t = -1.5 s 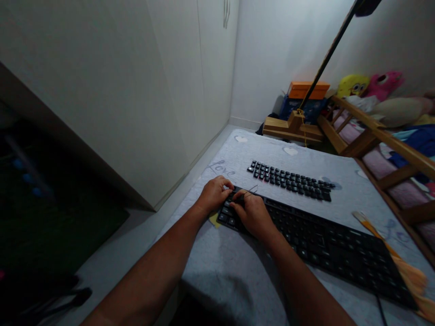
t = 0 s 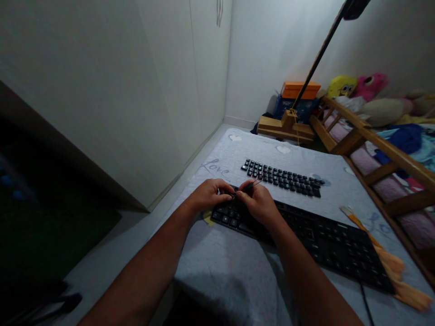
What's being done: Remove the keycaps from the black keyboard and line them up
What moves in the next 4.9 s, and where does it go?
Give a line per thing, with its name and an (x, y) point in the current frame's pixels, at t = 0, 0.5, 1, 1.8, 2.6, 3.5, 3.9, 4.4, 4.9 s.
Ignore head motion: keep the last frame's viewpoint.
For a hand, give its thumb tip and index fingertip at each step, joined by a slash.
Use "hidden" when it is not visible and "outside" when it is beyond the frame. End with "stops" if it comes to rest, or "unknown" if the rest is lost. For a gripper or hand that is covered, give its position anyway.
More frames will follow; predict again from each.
wire keycap puller: (249, 187) (264, 195) (289, 214) (291, 215) (295, 215) (271, 213) (247, 202) (243, 205) (241, 206)
medium-width black keycap: (233, 195) (238, 195) (238, 182) (243, 170) stops
left hand: (231, 199)/(234, 195) (233, 198)/(235, 193) (235, 182)/(238, 179) (240, 173)/(240, 171) (241, 173)/(241, 171) (221, 201)/(223, 198) (221, 210)/(221, 206) stops
right hand: (239, 193)/(239, 192) (253, 199)/(251, 199) (275, 208)/(273, 208) (277, 207)/(276, 208) (276, 206)/(275, 207) (253, 213)/(252, 211) (233, 209)/(232, 207) (234, 213)/(232, 211) (229, 213)/(228, 212)

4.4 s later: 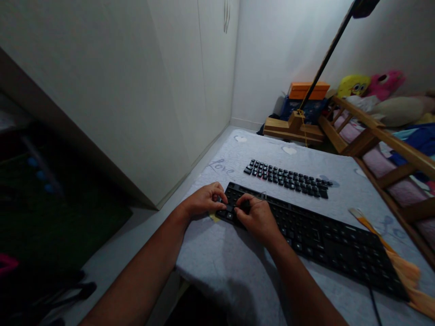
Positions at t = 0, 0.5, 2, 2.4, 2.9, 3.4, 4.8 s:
wire keycap puller: (247, 203) (245, 204) (247, 200) (245, 191) stops
right hand: (238, 210)/(236, 208) (234, 210)/(232, 209) (234, 207)/(234, 205) (234, 202)/(235, 201) (233, 205)/(234, 204) (235, 201)/(235, 200) (232, 204)/(233, 203)

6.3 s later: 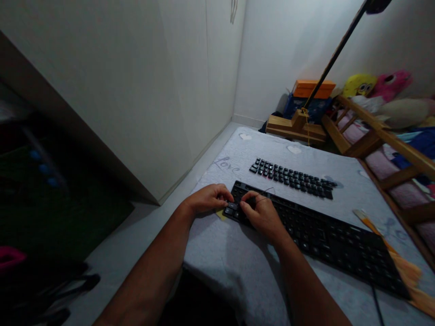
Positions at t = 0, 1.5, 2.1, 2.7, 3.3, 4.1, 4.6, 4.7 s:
wire keycap puller: (256, 198) (255, 209) (254, 212) (256, 207) (248, 213) (251, 200) stops
right hand: (242, 204)/(241, 205) (243, 208)/(238, 210) (245, 212)/(239, 213) (244, 209)/(240, 210) (236, 213)/(234, 213) (236, 207)/(237, 206) stops

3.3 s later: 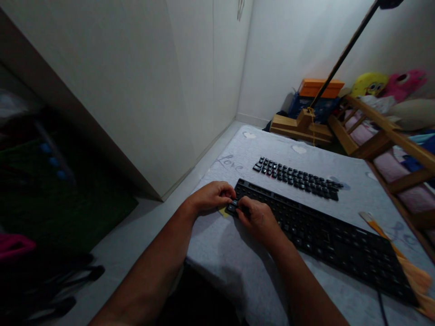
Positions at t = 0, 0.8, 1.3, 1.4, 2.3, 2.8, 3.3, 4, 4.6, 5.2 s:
wire keycap puller: (251, 211) (255, 199) (255, 198) (255, 198) (254, 186) (256, 186) (265, 188) (302, 224) (296, 225) (292, 223)
wide black keycap: (235, 203) (235, 203) (235, 203) (235, 203) (238, 201) (239, 198) (241, 194) (237, 181) (252, 174) (256, 173)
left hand: (231, 203)/(234, 201) (232, 204)/(234, 202) (232, 202)/(235, 201) (232, 201)/(235, 201) (234, 203)/(236, 201) (236, 202)/(237, 199) (237, 197)/(237, 194) (238, 184)/(238, 180) (247, 174)/(250, 170) (251, 174)/(254, 171)
right hand: (239, 211)/(237, 211) (239, 205)/(240, 204) (239, 204)/(239, 202) (239, 203)/(240, 201) (242, 196)/(243, 197) (243, 193)/(244, 195) (250, 194)/(251, 195) (277, 213)/(279, 214) stops

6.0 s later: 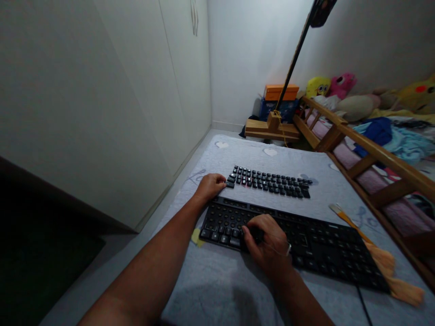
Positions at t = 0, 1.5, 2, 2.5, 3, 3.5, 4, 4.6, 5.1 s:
wire keycap puller: (264, 236) (265, 237) (251, 231) (242, 230) (247, 231) (248, 230) (247, 229) (243, 235) (241, 236)
left hand: (225, 186)/(227, 182) (221, 190)/(225, 188) (212, 195)/(217, 193) stops
right hand: (247, 228)/(248, 232) (245, 232)/(242, 230) (232, 234)/(231, 230) (225, 233)/(226, 231) (231, 231)/(228, 233) (234, 228)/(229, 232) (231, 229)/(227, 231) (227, 235)/(227, 238) (225, 235)/(226, 236)

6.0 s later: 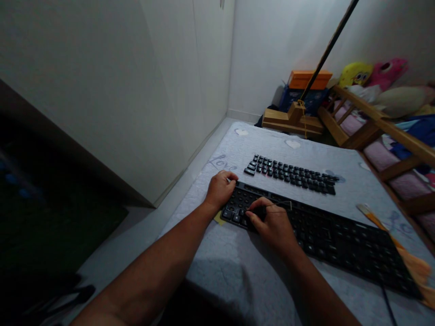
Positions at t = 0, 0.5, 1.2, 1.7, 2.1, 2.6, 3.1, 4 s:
wire keycap puller: (266, 211) (263, 199) (281, 196) (280, 199) (284, 197) (270, 197) (273, 177) (269, 178)
small square black keycap: (243, 213) (243, 212) (255, 197) (256, 196) (272, 191) (257, 193) (260, 176) (258, 174)
left hand: (232, 182)/(237, 180) (232, 182)/(237, 181) (251, 200)/(253, 194) (252, 201)/(254, 196) (252, 197)/(254, 192) (252, 195)/(256, 191) (239, 178)/(241, 176) (238, 181)/(242, 178)
right hand: (249, 212)/(249, 212) (248, 207)/(250, 204) (261, 198)/(263, 198) (262, 198)/(261, 199) (275, 190)/(266, 192) (258, 197)/(255, 194) (263, 176)/(262, 175) (260, 176)/(259, 174)

